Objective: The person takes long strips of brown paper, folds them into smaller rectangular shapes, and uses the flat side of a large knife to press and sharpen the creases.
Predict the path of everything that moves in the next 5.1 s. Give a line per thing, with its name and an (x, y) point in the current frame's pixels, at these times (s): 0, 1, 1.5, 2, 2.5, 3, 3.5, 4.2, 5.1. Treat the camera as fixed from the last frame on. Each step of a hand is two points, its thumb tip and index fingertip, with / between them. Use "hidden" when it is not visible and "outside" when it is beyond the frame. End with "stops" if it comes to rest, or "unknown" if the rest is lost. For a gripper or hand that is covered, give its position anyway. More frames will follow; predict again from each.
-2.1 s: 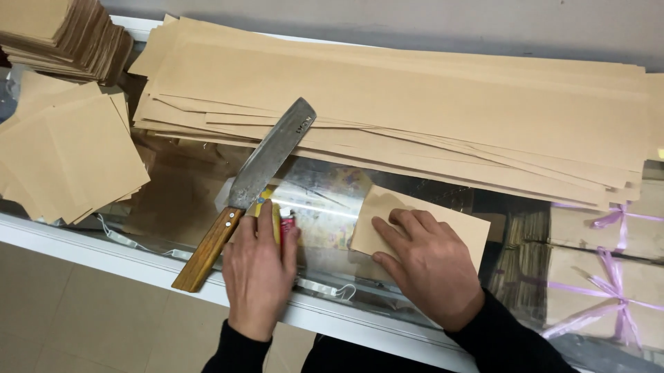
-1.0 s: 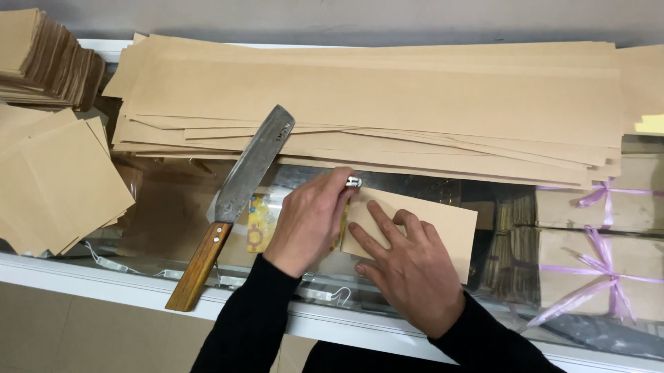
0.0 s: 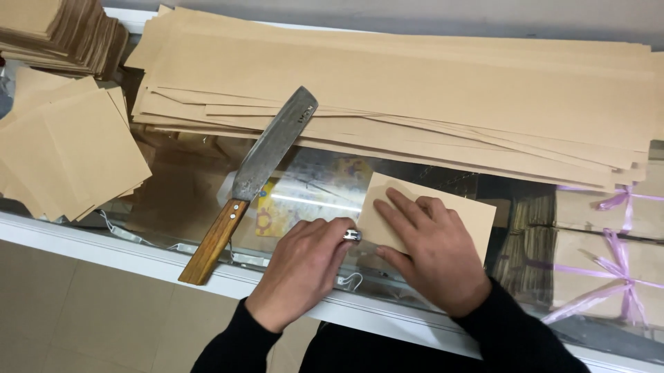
large knife with wooden handle: (251, 181) (251, 181) (251, 181) (251, 181) (251, 181) (311, 203) (323, 205) (366, 198) (364, 211)
red lighter: (347, 237) (326, 229) (319, 237) (322, 240) (327, 236) stops
small folded brown paper: (423, 225) (406, 235) (399, 263) (398, 271) (447, 212) (490, 202) (487, 203) (433, 223) (434, 229)
left hand: (346, 244)/(352, 231) (361, 215)/(364, 198) (359, 222)/(367, 215) (365, 221)/(369, 223) (258, 211)/(218, 181) (298, 235)/(276, 203) (309, 237)/(287, 205) (368, 223)/(344, 186) (368, 232)/(348, 194)
right hand: (373, 252)/(377, 200) (436, 235)/(438, 229) (416, 267)/(422, 274) (405, 278)/(425, 290) (459, 224)/(447, 229) (499, 212)/(486, 218) (494, 213)/(481, 220) (444, 237)/(438, 245) (445, 242)/(445, 255)

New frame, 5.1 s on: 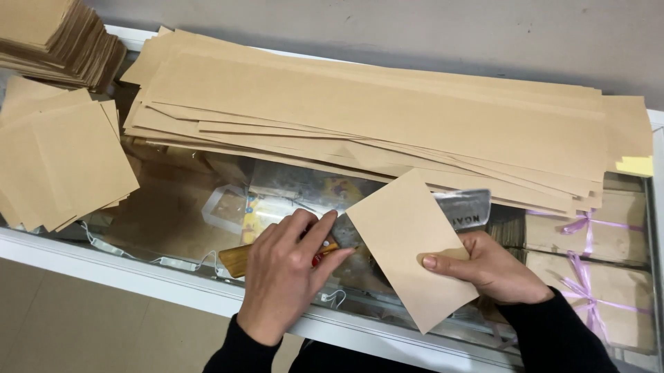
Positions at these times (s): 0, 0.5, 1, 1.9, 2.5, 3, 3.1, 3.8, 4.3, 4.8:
large knife with wooden handle: (348, 230) (322, 230) (345, 235) (328, 230) (341, 235) (246, 212) (246, 215) stops
small folded brown paper: (414, 250) (442, 251) (423, 262) (431, 271) (425, 284) (430, 238) (429, 231) (386, 215) (144, 184) (69, 175)
left hand: (351, 251)/(332, 213) (309, 259)/(290, 221) (341, 259)/(326, 221) (320, 256)/(304, 219) (334, 260)/(320, 219) (248, 239)/(222, 217) (249, 241)/(222, 217) (348, 248)/(314, 197) (103, 226)/(46, 201) (31, 209)/outside
right hand: (424, 262)/(424, 275) (452, 263)/(459, 277) (437, 274)/(438, 284) (444, 284)/(451, 297) (436, 295)/(437, 304) (439, 248)/(435, 267) (435, 239)/(428, 263) (391, 232)/(371, 232) (386, 229)/(368, 223) (371, 225)/(356, 221)

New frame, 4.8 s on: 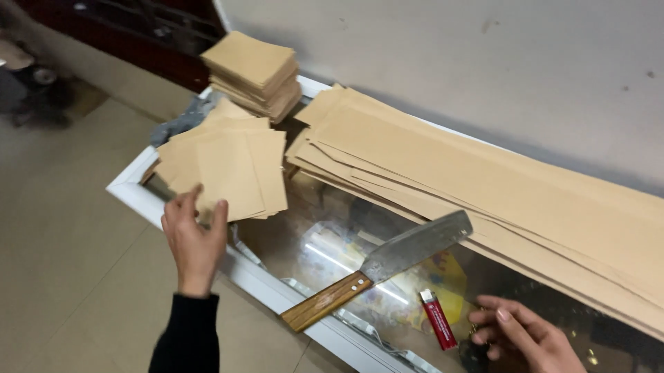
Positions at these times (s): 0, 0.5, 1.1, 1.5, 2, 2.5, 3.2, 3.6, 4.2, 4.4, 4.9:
large knife with wooden handle: (382, 265) (384, 264) (359, 259) (375, 260) (375, 267) stops
long brown paper strip: (501, 197) (501, 197) (484, 196) (506, 204) (497, 253) (492, 248) (504, 267) (496, 296) (524, 326) (515, 340) (511, 344)
left hand: (222, 205)/(201, 185) (374, 312)/(364, 260) (335, 289)/(332, 254) (355, 294)/(351, 263) (533, 319)/(546, 303) (557, 294)/(555, 311) (501, 268)/(485, 283) (358, 182)/(364, 176) outside outside outside
right hand: (500, 312)/(478, 301) (568, 284)/(570, 272) (590, 260)/(598, 244) (637, 278)/(644, 269) (582, 353)/(583, 339) outside outside outside outside outside outside

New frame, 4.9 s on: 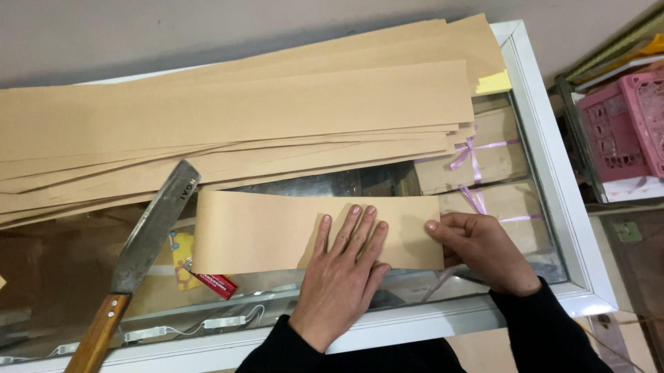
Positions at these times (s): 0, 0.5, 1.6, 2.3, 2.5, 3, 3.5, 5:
long brown paper strip: (320, 232) (319, 231) (320, 232) (319, 232) (320, 233) (357, 227) (400, 227) (382, 237)
left hand: (390, 267)/(387, 221) (393, 267)/(390, 221) (397, 265)/(389, 230) (396, 265)/(389, 230) (395, 265)/(389, 230) (372, 257)/(364, 220) (323, 251)/(307, 213) (283, 279)/(275, 233)
right hand: (427, 225)/(437, 245) (430, 228)/(448, 249) (431, 227)/(443, 247) (431, 226)/(446, 247) (430, 227)/(449, 247) (466, 223)/(474, 238) (505, 221)/(508, 237) (290, 246)/(283, 224)

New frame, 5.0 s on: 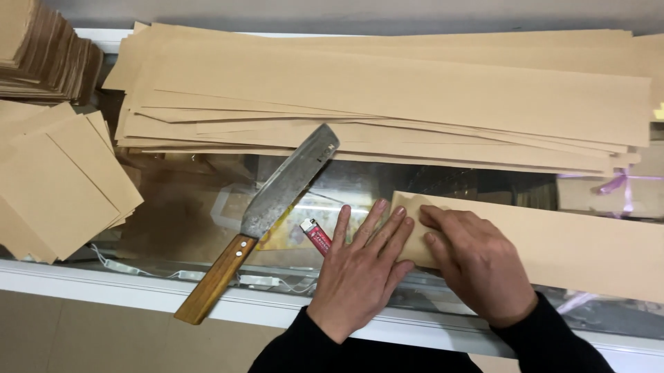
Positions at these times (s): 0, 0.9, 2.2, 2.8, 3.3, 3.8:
red lighter: (319, 239) (353, 224) (379, 228) (341, 254) (338, 252) hidden
long brown paper strip: (539, 249) (539, 249) (539, 249) (537, 253) (517, 267) (522, 282)
left hand: (415, 265)/(411, 218) (367, 239)/(362, 225) (387, 237)/(389, 228) (357, 272)/(336, 226) (363, 244)/(342, 214) (394, 234)/(379, 221)
right hand: (428, 235)/(423, 210) (410, 261)/(409, 237) (411, 267)/(408, 236) (459, 246)/(461, 204) (457, 252)/(478, 200) (459, 260)/(483, 210)

